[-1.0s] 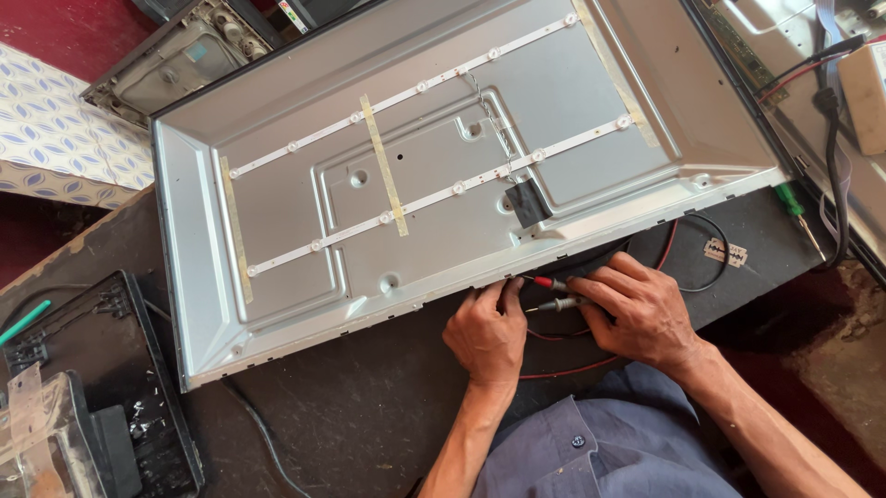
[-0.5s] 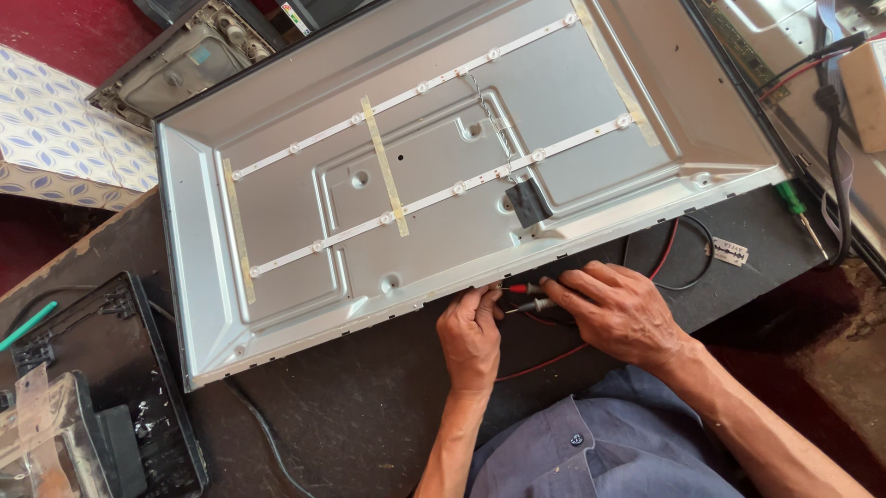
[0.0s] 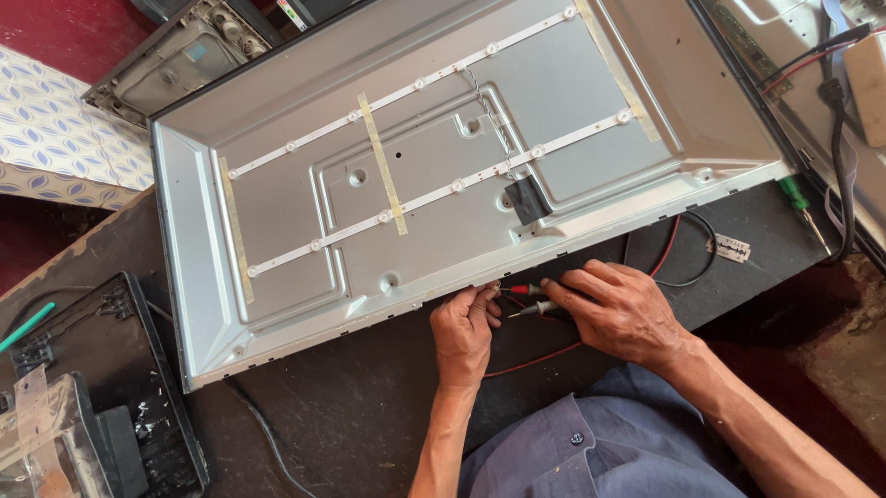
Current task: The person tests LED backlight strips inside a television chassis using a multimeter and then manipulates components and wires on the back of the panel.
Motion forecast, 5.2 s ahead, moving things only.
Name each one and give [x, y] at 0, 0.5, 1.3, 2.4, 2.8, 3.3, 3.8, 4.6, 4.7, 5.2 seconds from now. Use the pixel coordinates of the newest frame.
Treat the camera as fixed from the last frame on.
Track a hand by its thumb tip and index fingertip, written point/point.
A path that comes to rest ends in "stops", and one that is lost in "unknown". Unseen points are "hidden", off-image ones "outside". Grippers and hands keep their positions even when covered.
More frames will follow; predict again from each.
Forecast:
right hand: [572, 303]/[545, 283] [576, 309]/[543, 282] [563, 302]/[542, 282] [562, 292]/[550, 261] [563, 288]/[545, 271] stops

